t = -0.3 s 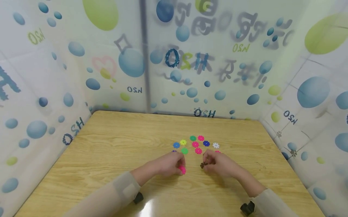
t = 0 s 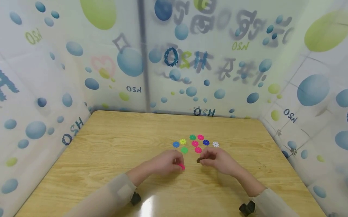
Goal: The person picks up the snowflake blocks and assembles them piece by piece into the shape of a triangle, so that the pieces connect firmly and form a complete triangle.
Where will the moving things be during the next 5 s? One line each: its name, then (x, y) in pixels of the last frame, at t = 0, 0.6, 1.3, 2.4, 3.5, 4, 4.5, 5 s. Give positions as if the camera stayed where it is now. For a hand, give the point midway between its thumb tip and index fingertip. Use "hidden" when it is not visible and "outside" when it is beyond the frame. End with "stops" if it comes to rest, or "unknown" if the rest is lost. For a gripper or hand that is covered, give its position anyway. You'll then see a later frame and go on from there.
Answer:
pink snowflake block: (182, 167) (182, 145) (185, 145) (185, 148) (182, 150) (181, 152) (179, 152) (177, 152)
brown snowflake block: (200, 160) (194, 147) (192, 144) (191, 148) (189, 151) (189, 152) (186, 152) (185, 153)
left hand: (180, 168) (182, 145) (182, 142) (182, 147) (186, 153) (185, 155) stops
right hand: (197, 160) (192, 148) (192, 145) (190, 151) (189, 152) (190, 153) (206, 154) (204, 155)

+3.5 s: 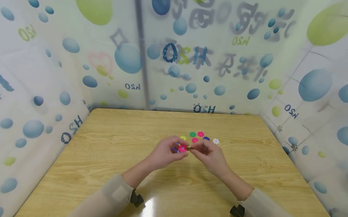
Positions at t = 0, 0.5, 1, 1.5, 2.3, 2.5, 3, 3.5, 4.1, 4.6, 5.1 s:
brown snowflake block: hidden hidden (206, 152) (205, 151) (197, 151) (195, 150) (193, 152) stops
right hand: (189, 150) (190, 151) (206, 152) (204, 152) (196, 150) (195, 149) (192, 151) (191, 151) (190, 151) (194, 149) (209, 150)

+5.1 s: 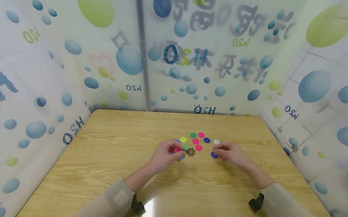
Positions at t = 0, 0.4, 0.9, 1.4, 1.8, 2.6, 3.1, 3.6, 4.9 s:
dark blue snowflake block: (214, 154) (214, 154) (214, 156) (209, 154) (200, 151) (197, 151) (198, 152) (197, 153) (193, 152)
right hand: (210, 150) (212, 155) (211, 156) (207, 154) (199, 151) (196, 152) (197, 152) (196, 153) (206, 153)

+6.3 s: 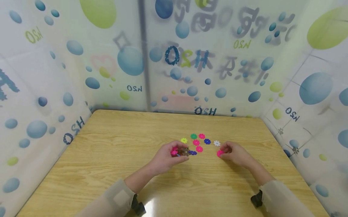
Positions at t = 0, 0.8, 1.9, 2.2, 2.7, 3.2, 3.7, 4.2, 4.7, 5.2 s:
magenta snowflake block: (220, 154) (205, 154) (201, 156) (201, 156) (201, 158) stops
right hand: (217, 154) (202, 151) (198, 154) stops

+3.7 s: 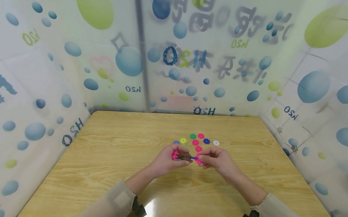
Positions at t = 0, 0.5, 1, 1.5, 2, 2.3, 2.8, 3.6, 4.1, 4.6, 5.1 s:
pink snowflake block: (175, 155) (174, 155) (174, 154) (173, 151) (180, 141) (181, 142) (182, 144) (184, 147) (187, 149) stops
brown snowflake block: (181, 156) (180, 155) (180, 154) (179, 152) (183, 147) (184, 149) (183, 151) (185, 153) (187, 155) stops
dark blue snowflake block: (194, 158) (193, 157) (192, 156) (192, 155) (191, 158) (189, 162) (186, 165) (186, 168) (188, 170) stops
magenta snowflake block: (200, 160) (199, 159) (199, 158) (198, 158) (195, 163) (192, 168) (187, 171) (186, 174) (188, 176) stops
white snowflake block: (216, 143) (216, 143) (216, 143) (216, 143) (216, 143) (216, 143) (216, 143) (216, 143) (218, 144) (219, 149) (206, 151)
left hand: (186, 158) (185, 157) (186, 157) (182, 154) (180, 144) (182, 144) (182, 146) (184, 148) (187, 150) stops
right hand: (196, 156) (196, 155) (197, 156) (196, 156) (193, 161) (190, 166) (202, 154) (213, 143) (215, 145) (216, 149) (203, 150)

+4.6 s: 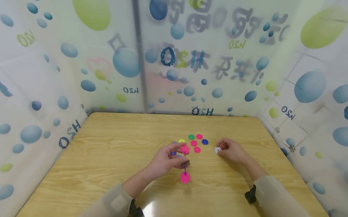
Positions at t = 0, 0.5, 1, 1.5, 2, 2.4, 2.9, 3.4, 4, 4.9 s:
white snowflake block: (217, 149) (205, 152) (196, 152) (195, 153) (194, 152) stops
right hand: (214, 150) (202, 151) (194, 153) (193, 155) (193, 155) (191, 154) (195, 152) (204, 143) (203, 140) (205, 143)

